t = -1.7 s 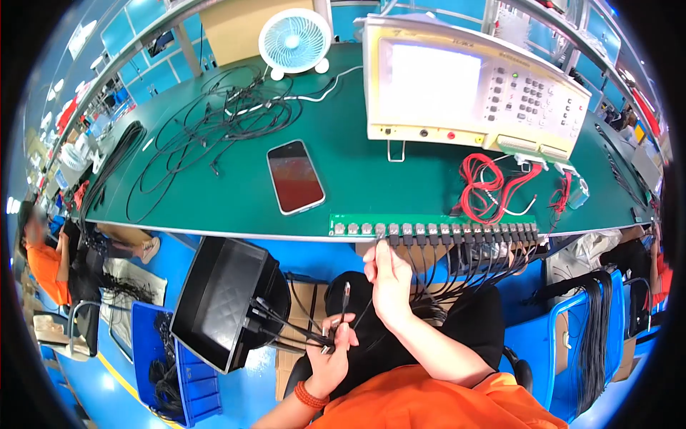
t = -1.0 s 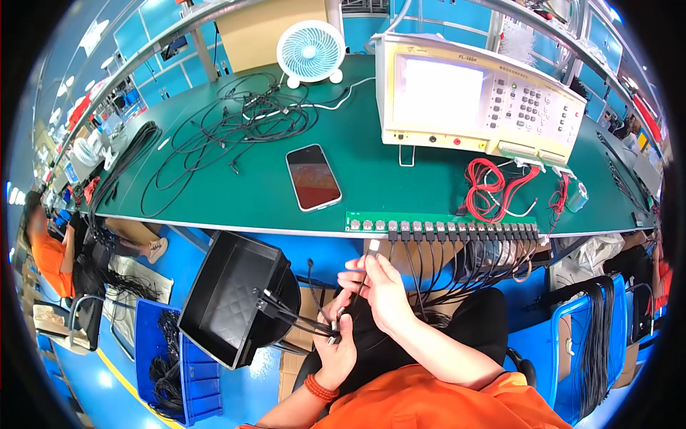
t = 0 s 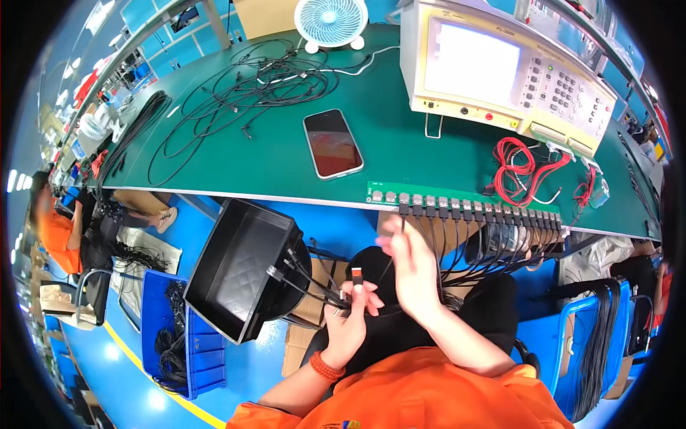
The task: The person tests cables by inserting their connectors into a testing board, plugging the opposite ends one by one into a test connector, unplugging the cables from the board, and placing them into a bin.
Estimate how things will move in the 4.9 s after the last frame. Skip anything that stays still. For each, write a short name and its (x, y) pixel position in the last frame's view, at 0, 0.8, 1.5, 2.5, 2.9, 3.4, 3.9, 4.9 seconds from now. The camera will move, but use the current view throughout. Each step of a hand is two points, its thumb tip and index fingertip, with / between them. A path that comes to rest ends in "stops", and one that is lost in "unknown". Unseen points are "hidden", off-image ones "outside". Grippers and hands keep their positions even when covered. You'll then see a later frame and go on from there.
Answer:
small bunch of black USB cables: (325, 297) (325, 293) (333, 286) (324, 311) (347, 316) (334, 307) (318, 293) (319, 290)
black USB cable: (358, 287) (390, 237) (367, 248) (391, 221) stops
black USB cable: hidden hidden hidden (354, 266) (358, 253) (368, 243) (376, 233) (376, 234)
left hand: (359, 287)/(373, 289) (362, 294)/(363, 292) (362, 290)/(374, 290) (362, 303)/(371, 304) (390, 318)/(397, 322) (367, 303)/(374, 306) (349, 288)/(356, 289) (348, 285)/(358, 290)
right hand: (394, 242)/(397, 226) (389, 217)/(376, 227) (388, 209)/(373, 222) (373, 270)/(388, 245) (344, 211)/(331, 228) (352, 216)/(347, 226) (378, 216)/(362, 220) (378, 215)/(362, 229)

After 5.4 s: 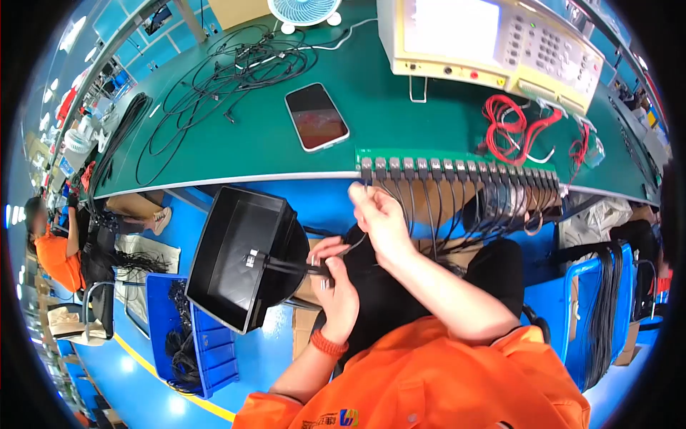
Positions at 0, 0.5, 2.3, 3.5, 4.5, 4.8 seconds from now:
small bunch of black USB cables: (305, 269) hidden hidden (579, 319) (597, 291) (597, 291)
large bundle of black USB cables: (456, 241) (456, 241) hidden hidden (483, 254) (484, 240)
left hand: (333, 255)/(343, 250) (515, 282)/(512, 361) unknown
right hand: (361, 193)/(352, 205) (449, 221)/(446, 208) unknown

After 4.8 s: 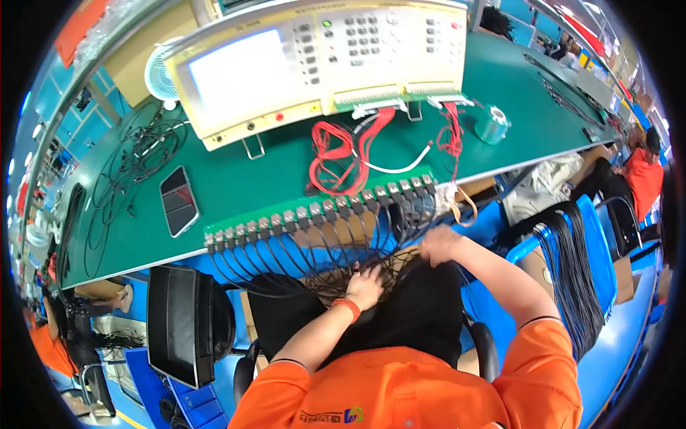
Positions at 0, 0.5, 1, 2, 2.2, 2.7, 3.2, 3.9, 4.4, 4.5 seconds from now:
large bundle of black USB cables: (370, 268) (357, 268) (330, 263) (371, 252) (372, 253) (338, 263) (342, 259) (329, 265) (334, 260) (340, 256)
left hand: (370, 285)/(377, 270) (292, 320)/(286, 322) (321, 293)/(289, 258) (333, 271)/(313, 244) (361, 262)/(349, 231) (303, 235)/(309, 243) (219, 232)/(230, 232) (242, 238)/(256, 238) (225, 249)/(227, 236) (231, 252)/(231, 236)
right hand: (433, 266)/(426, 258) (394, 293)/(385, 268) (352, 239)/(358, 234) (366, 216)/(357, 214) (363, 222)/(358, 223) (332, 254)/(323, 246) (384, 244)/(386, 236) (375, 228)/(383, 194) (375, 233)/(379, 223) (391, 226)/(398, 217)

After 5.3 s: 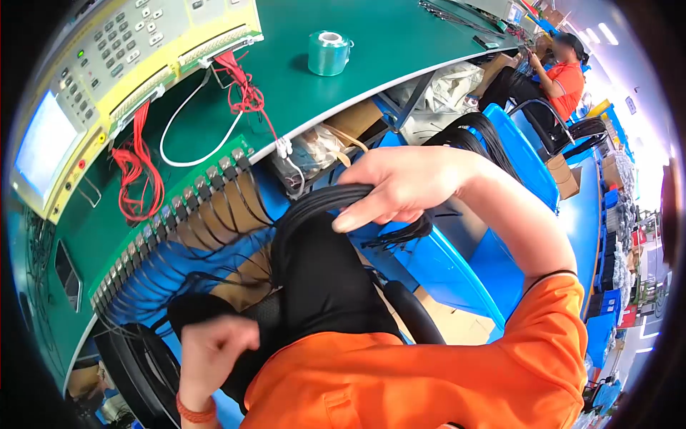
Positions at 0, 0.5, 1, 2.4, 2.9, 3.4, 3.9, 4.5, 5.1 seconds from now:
large bundle of black USB cables: (295, 220) (250, 172) (221, 182) (243, 298) (237, 312) (240, 314) (244, 316) (242, 307) (221, 308)
left hand: (260, 343)/(251, 338) (296, 206)/(273, 212) (298, 185)/(264, 200) (249, 314)/(264, 317) (252, 312)/(272, 325) (251, 318)/(268, 327) (251, 312)/(269, 313) (250, 306)/(259, 305) (231, 300)/(249, 301)
right hand: (339, 226)/(376, 221) (418, 201)/(404, 195) (415, 296)/(413, 256) (252, 297)/(263, 286) (285, 253)/(287, 254) (273, 297)/(295, 263) (264, 296)/(265, 292) (243, 295)/(255, 295) (277, 239)/(273, 264)

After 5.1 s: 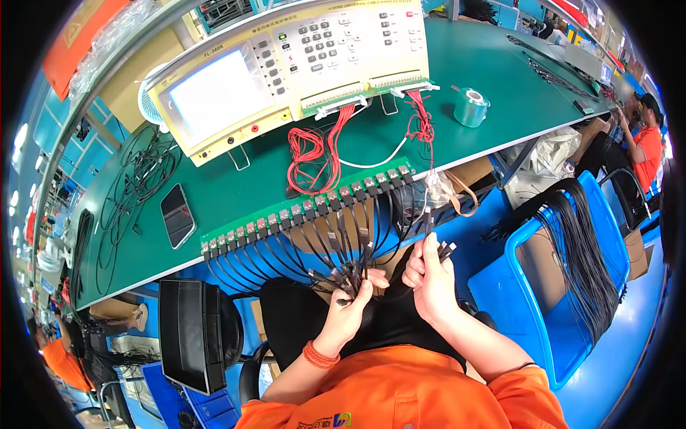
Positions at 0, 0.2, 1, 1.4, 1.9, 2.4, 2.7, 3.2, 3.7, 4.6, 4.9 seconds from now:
large bundle of black USB cables: (359, 284) (366, 283) (357, 282) (363, 281) (376, 291) (375, 283) (380, 285) (376, 294) (358, 292) (320, 307) (334, 311)
white test connector cable: (424, 204) (424, 204) (424, 204) (424, 204) (424, 204) (424, 204) (424, 204) (424, 204) (426, 217) (521, 209) (407, 243)
left hand: (369, 280)/(381, 287) (372, 285)/(385, 294) (363, 283)/(379, 276) (367, 276)/(381, 280) (369, 285)/(390, 309) (366, 280)/(369, 300) (372, 290)/(384, 309) (398, 320)/(391, 326) (378, 294)/(384, 303) (341, 303)/(349, 301) (357, 307)/(360, 303)
right hand: (431, 239)/(422, 257) (384, 257)/(393, 255) (369, 274)/(373, 274) (385, 254)/(384, 255) (376, 270)/(376, 263) (406, 249)/(408, 254) (393, 258)/(394, 255) (362, 294)/(377, 243) (440, 226)/(414, 233) (591, 187)/(584, 180) (391, 298)/(386, 288)

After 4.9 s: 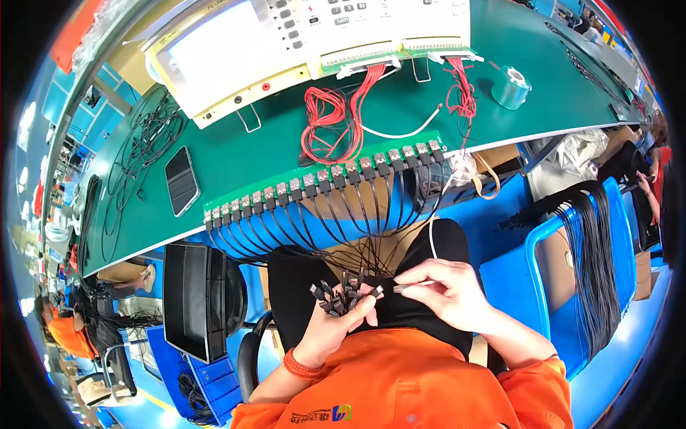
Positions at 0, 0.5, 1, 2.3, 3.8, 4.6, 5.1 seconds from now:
large bundle of black USB cables: (343, 297) (343, 296) (335, 298) (367, 306) (370, 319) stops
white test connector cable: (432, 231) (433, 233) (437, 235) (438, 241) (441, 232) (459, 229) (440, 239)
left hand: (368, 295)/(371, 290) (374, 300)/(373, 291) (364, 299)/(373, 291) (393, 303)/(396, 297) (392, 314)/(391, 303) (394, 319)/(399, 315) (394, 314)/(399, 312)
right hand: (408, 291)/(403, 280) (402, 294)/(395, 285) (410, 298)/(407, 294) (418, 315)/(415, 298) (423, 299)/(418, 295) (438, 287)/(434, 281) (413, 312)/(410, 307)

